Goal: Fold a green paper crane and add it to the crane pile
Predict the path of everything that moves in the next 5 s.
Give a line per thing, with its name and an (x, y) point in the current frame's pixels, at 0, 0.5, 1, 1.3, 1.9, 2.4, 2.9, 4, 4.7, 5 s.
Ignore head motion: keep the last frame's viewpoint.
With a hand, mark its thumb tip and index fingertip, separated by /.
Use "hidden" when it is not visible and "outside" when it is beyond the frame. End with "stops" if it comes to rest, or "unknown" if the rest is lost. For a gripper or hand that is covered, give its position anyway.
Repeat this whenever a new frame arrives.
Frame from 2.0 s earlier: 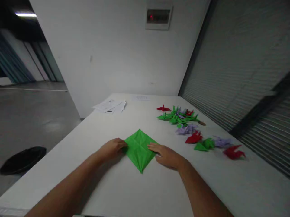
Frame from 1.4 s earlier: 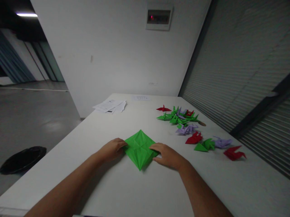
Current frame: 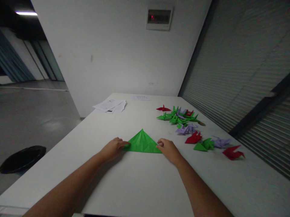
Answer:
green origami paper sheet: (143, 144) (142, 146) (142, 148) (142, 150) (145, 150) (144, 151) (145, 151) (140, 150) (139, 149) (137, 142)
left hand: (121, 146)/(129, 145) (122, 148)/(130, 148) (124, 152)/(130, 154) (130, 161)/(133, 161) (136, 168)/(144, 166) (135, 171)/(143, 168) (133, 174)/(141, 170) (132, 150)/(135, 143) (134, 149)/(137, 146) (136, 163)/(143, 146)
right hand: (157, 146)/(156, 145) (157, 148)/(155, 147) (160, 147)/(152, 142) (150, 149)/(144, 146) (139, 160)/(136, 146) (143, 151)/(142, 140) (152, 145)/(153, 136) (145, 147)/(143, 144) (144, 146)/(143, 141) (153, 134)/(146, 136)

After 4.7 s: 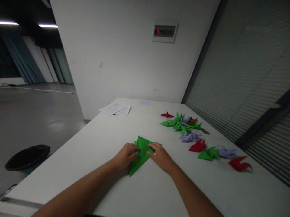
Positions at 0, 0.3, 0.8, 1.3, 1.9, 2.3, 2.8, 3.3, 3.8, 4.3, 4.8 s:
green origami paper sheet: (143, 154) (142, 147) (146, 150) (146, 156) (143, 158) (144, 158) (143, 158) (143, 159) (143, 158) (144, 157) (145, 155)
left hand: (138, 153)/(141, 150) (141, 167)/(148, 151) (145, 185)/(154, 169) (139, 167)/(144, 159) (138, 168)/(140, 153) (133, 160)/(135, 152) (127, 153)/(129, 149) (126, 152)/(130, 147) (125, 146)/(129, 147) (129, 146)/(127, 143) (128, 145)/(127, 140)
right hand: (148, 151)/(146, 146) (157, 140)/(150, 141) (157, 146)/(158, 146) (158, 156)/(155, 147) (143, 165)/(143, 149) (153, 162)/(152, 148) (155, 156)/(153, 146) (156, 156)/(155, 148) (156, 155)/(154, 146) (156, 152)/(157, 145) (158, 152)/(158, 149)

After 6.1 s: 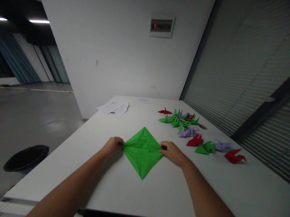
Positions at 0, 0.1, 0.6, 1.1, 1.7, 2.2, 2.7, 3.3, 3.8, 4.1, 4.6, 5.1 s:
green origami paper sheet: (144, 151) (144, 151) (142, 157) (141, 160) (143, 158) (141, 157) (141, 156) (142, 155) (142, 155) (141, 153) (142, 157) (142, 158)
left hand: (122, 147)/(124, 147) (121, 146)/(123, 147) (118, 146)/(123, 149) (127, 146)/(132, 146) (135, 166)/(143, 154) (136, 167)/(141, 151) (130, 155)/(132, 145) (129, 153)/(128, 142) (128, 151)/(131, 146) (125, 144)/(125, 149) (124, 145)/(126, 143) (136, 160)/(138, 147)
right hand: (161, 151)/(160, 152) (162, 152)/(160, 152) (164, 153)/(156, 153) (155, 154)/(159, 155) (147, 151)/(144, 145) (139, 167)/(138, 149) (146, 162)/(148, 145) (151, 159)/(153, 144) (154, 153)/(152, 143) (156, 149)/(152, 147) (157, 148)/(154, 144) (150, 151)/(148, 143)

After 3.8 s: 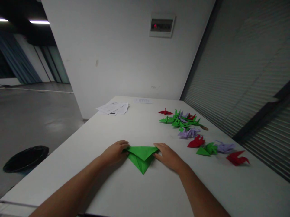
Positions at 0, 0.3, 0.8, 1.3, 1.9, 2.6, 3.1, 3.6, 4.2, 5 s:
green origami paper sheet: (143, 156) (141, 155) (142, 159) (143, 160) (141, 160) (138, 149) (139, 152) (140, 151) (140, 153) (139, 158)
left hand: (128, 153)/(131, 148) (125, 146)/(125, 150) (124, 147)/(126, 144) (136, 162)/(138, 148) (135, 163)/(137, 147) (133, 150)/(129, 149) (126, 150)/(126, 141) (127, 151)/(127, 142) (124, 150)/(124, 143) (127, 151)/(126, 145)
right hand: (155, 155)/(152, 144) (157, 151)/(152, 149) (158, 149)/(155, 145) (151, 153)/(148, 144) (147, 165)/(146, 148) (148, 159)/(146, 153) (153, 153)/(155, 150) (154, 154)/(157, 151) (156, 155)/(158, 153) (155, 156)/(156, 151)

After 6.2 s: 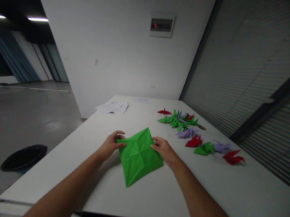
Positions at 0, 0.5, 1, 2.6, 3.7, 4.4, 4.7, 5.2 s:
green origami paper sheet: (139, 155) (141, 145) (142, 154) (140, 150) (140, 150) (139, 152) (140, 151) (143, 156)
left hand: (126, 145)/(124, 135) (120, 142)/(120, 141) (124, 164)/(135, 156) (126, 152)/(130, 153) (126, 152)/(130, 152) (127, 151)/(129, 143) (125, 149)/(128, 140) (139, 179)/(147, 168)
right hand: (150, 146)/(150, 141) (156, 143)/(155, 144) (157, 161)/(151, 160) (156, 153)/(152, 142) (148, 157)/(148, 144) (150, 155)/(149, 143) (150, 155)/(151, 140) (159, 149)/(151, 139)

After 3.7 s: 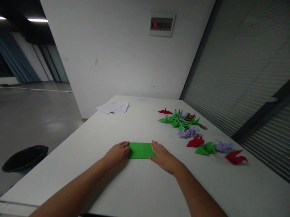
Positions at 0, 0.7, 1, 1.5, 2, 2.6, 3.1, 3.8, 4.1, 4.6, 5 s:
green origami paper sheet: (141, 151) (140, 152) (141, 151) (144, 156) (145, 163) (142, 158) (141, 154) (141, 149) stops
left hand: (127, 153)/(131, 152) (128, 152)/(130, 144) (126, 149)/(129, 140) (141, 180)/(148, 169) (139, 186)/(148, 168) (127, 158)/(135, 155) (124, 168)/(133, 157) (126, 151)/(127, 143) (125, 151)/(129, 139) (127, 151)/(129, 154) (130, 155)/(130, 152)
right hand: (149, 157)/(149, 144) (151, 155)/(150, 143) (151, 155)/(152, 140) (160, 149)/(152, 139) (161, 153)/(149, 147) (154, 163)/(146, 156) (153, 162)/(147, 155) (153, 151)/(154, 148) (153, 153)/(154, 142) (153, 154)/(151, 145) (153, 149)/(153, 148)

